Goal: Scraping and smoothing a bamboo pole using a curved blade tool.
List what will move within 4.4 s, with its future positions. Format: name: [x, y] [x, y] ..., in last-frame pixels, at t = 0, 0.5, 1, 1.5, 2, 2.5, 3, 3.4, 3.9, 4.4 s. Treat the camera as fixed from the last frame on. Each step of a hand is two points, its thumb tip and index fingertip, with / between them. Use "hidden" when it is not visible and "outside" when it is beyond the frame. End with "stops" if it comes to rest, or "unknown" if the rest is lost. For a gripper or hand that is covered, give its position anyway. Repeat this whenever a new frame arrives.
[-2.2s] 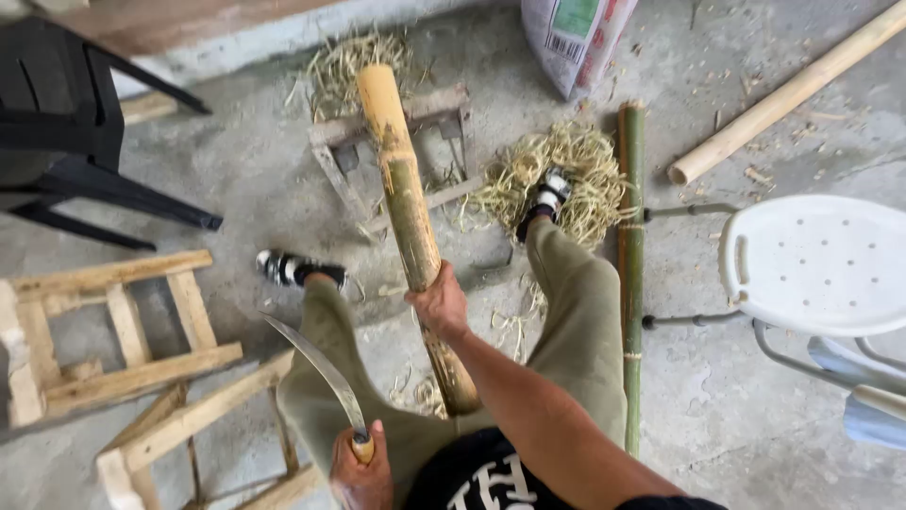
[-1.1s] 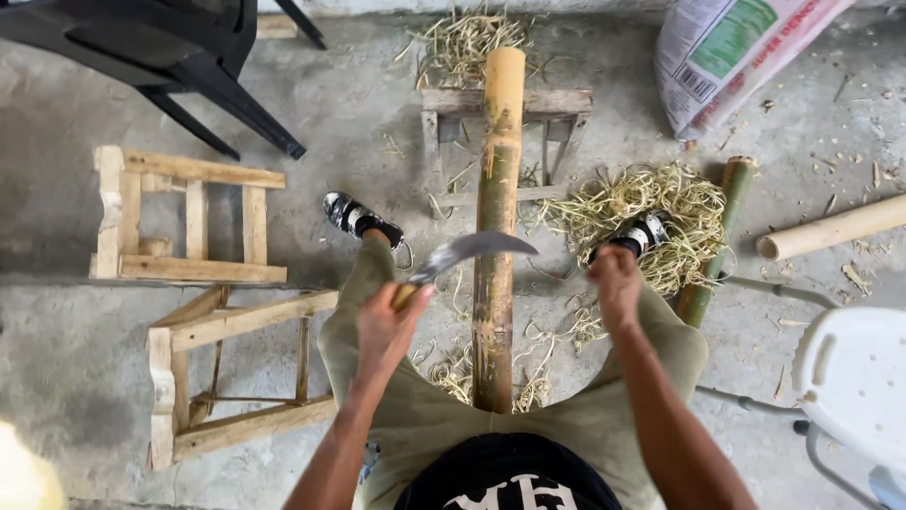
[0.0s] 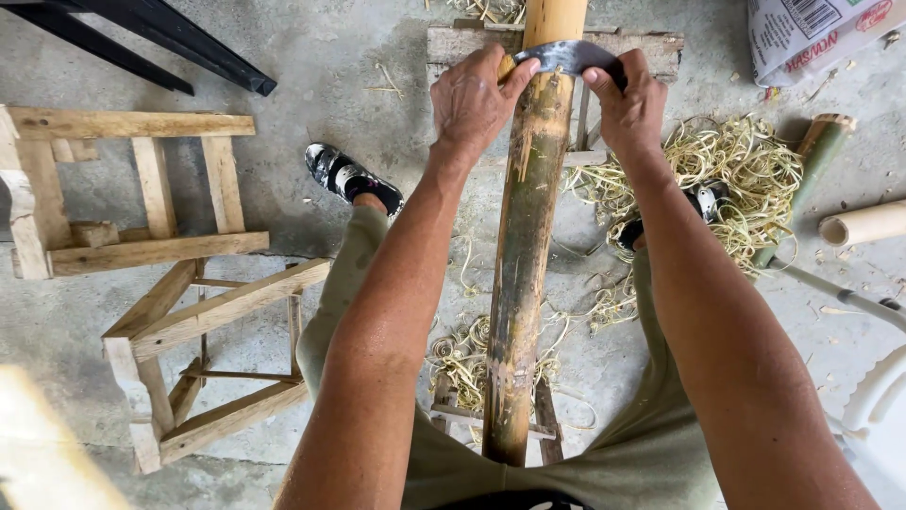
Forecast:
curved knife with wooden handle: [552, 57] [559, 87] [568, 31] [564, 80] [549, 152] [558, 58] [544, 231] [556, 27] [552, 143] [538, 105]
left hand: [535, 67]/[500, 80] [542, 99]/[505, 109] [555, 42]/[516, 49] [549, 80]/[517, 102] [532, 153]/[501, 165] [541, 64]/[509, 76] [525, 216]/[495, 214] [539, 27]/[515, 19] [534, 148]/[505, 158] [519, 109]/[493, 114]
right hand: [583, 77]/[609, 80] [585, 111]/[607, 116] [600, 47]/[614, 62] [602, 97]/[606, 105] [587, 170]/[591, 170] [588, 79]/[608, 78] [572, 232]/[576, 234] [586, 41]/[602, 32] [584, 150]/[596, 155] [573, 106]/[590, 118]

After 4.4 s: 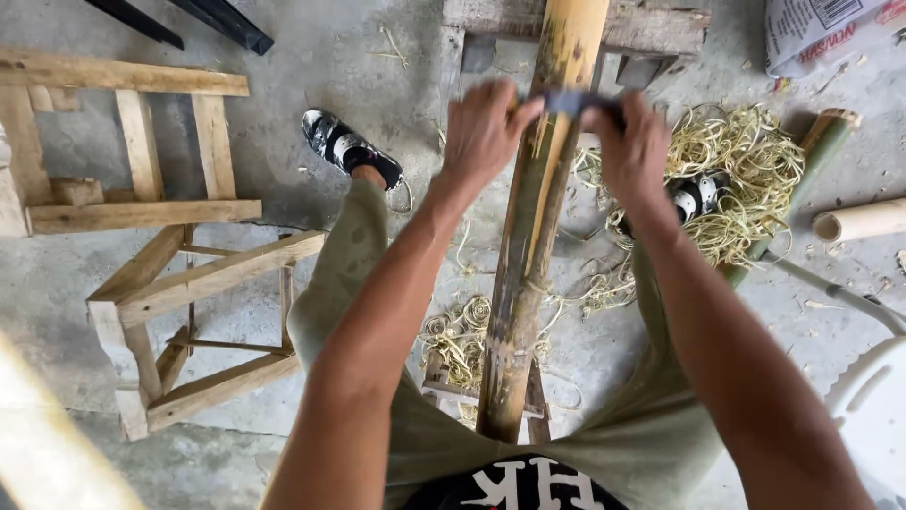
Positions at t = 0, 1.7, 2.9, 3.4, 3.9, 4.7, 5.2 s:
curved knife with wooden handle: [559, 101] hidden [536, 44] [553, 206] [563, 98] [544, 237] [554, 126]
left hand: [540, 106]/[511, 108] [569, 33]/[541, 37] [547, 50]/[521, 25] [539, 223]/[512, 213] [545, 115]/[518, 110] [530, 251]/[506, 241] [537, 136]/[512, 128]
right hand: [596, 104]/[611, 116] [626, 24]/[639, 32] unknown

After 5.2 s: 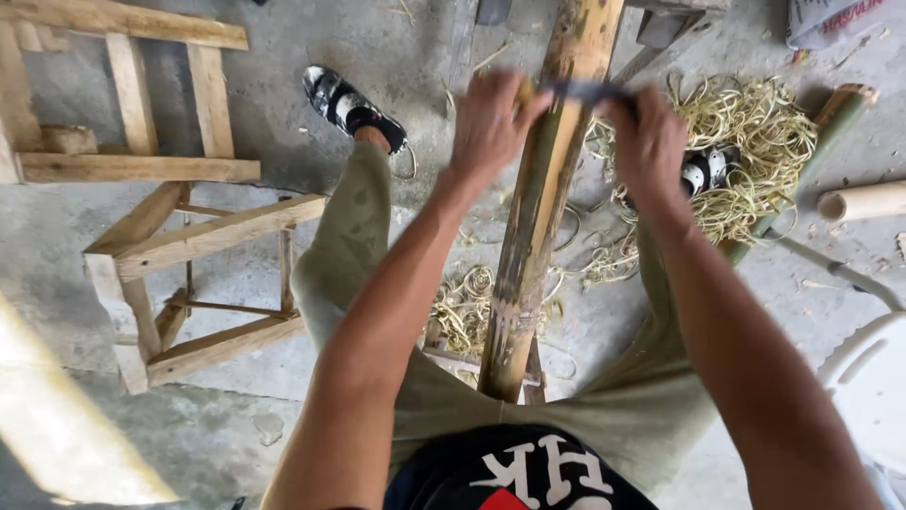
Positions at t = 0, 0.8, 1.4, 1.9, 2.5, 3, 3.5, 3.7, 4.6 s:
curved knife with wooden handle: [566, 89] [567, 98] [545, 162] [541, 190] [537, 221] [556, 85] [554, 62] [554, 53] [553, 118]
left hand: [549, 99]/[523, 92] [548, 106]/[519, 100] [523, 167]/[505, 154] [556, 27]/[537, 34] [517, 222]/[498, 203] [534, 90]/[513, 81] unknown
right hand: [613, 98]/[624, 113] [602, 110]/[632, 122] [592, 169]/[604, 189] [635, 16]/[653, 23] [579, 235]/[602, 234] [598, 89]/[614, 101] outside/[644, 5] [586, 52]/[620, 64] [598, 125]/[606, 135]

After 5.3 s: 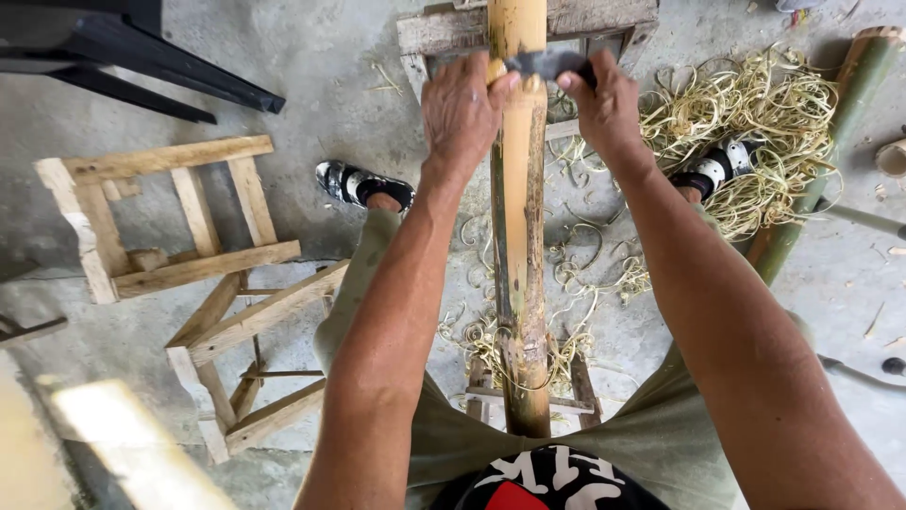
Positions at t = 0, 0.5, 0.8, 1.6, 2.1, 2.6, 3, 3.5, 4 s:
curved knife with wooden handle: [532, 64] [526, 251] [519, 134] [521, 104] [519, 239] [528, 181] [536, 131] [521, 195] [513, 88]
left hand: [518, 76]/[491, 70] [510, 260]/[485, 248] [499, 149]/[477, 155] [508, 126]/[476, 116] [505, 244]/[484, 237] unknown
right hand: [558, 76]/[581, 75] [557, 248]/[575, 255] [554, 134]/[568, 143] [545, 120]/[567, 116] [559, 246]/[567, 250] [541, 66]/[548, 55] [564, 140]/[577, 141] [561, 203]/[575, 206] [549, 84]/[563, 71]

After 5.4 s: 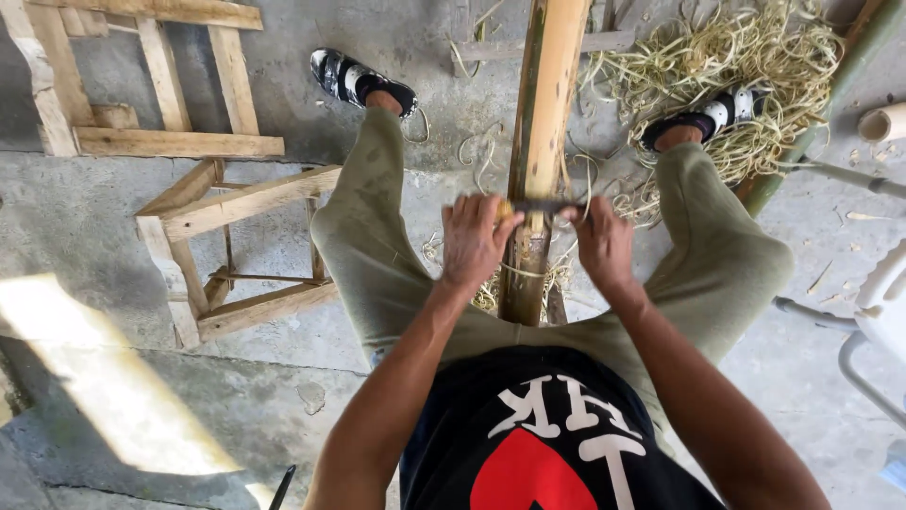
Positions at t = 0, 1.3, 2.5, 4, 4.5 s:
curved knife with wooden handle: [532, 205] [519, 220] [519, 189] [533, 158] [534, 180]
left hand: [521, 210]/[501, 197] [503, 224]/[487, 213] [502, 199]/[490, 186] [520, 176]/[498, 171] [523, 195]/[502, 192]
right hand: [573, 204]/[588, 215] [555, 223]/[575, 235] [556, 197]/[571, 209] [570, 162]/[581, 165] [578, 179]/[581, 184]

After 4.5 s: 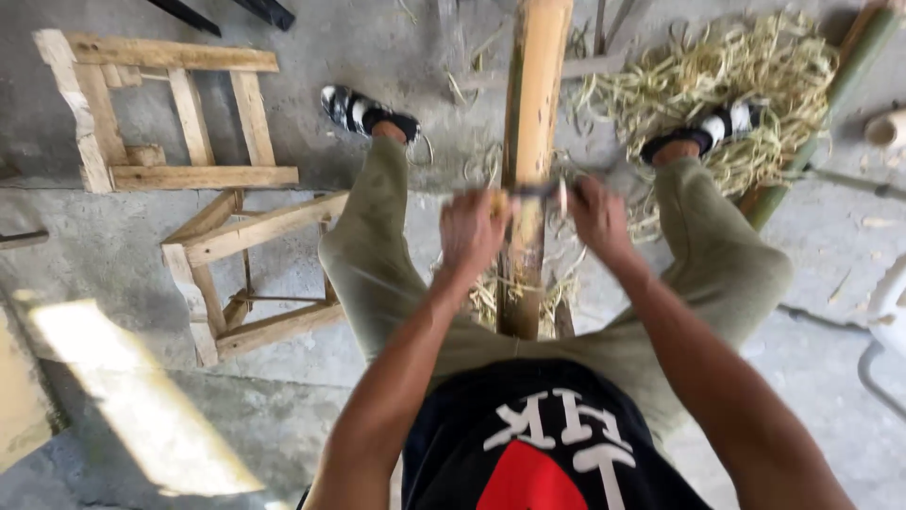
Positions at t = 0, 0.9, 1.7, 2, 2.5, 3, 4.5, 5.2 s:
curved knife with wooden handle: [527, 193] [525, 252] [523, 249] [520, 208] [522, 240] [516, 206] [521, 234] [369, 152]
left hand: [516, 206]/[496, 204] [511, 252]/[491, 249] [512, 255]/[491, 253] [507, 225]/[488, 227] [507, 244]/[488, 240] [502, 231]/[486, 226] [510, 245]/[492, 238] [389, 211]/[373, 211]
right hand: [570, 190]/[574, 194] [560, 239]/[573, 246] [558, 239]/[567, 244] [556, 212]/[561, 216] [566, 225]/[572, 233] [558, 210]/[565, 220] [560, 230]/[574, 235] [569, 240]/[580, 217]

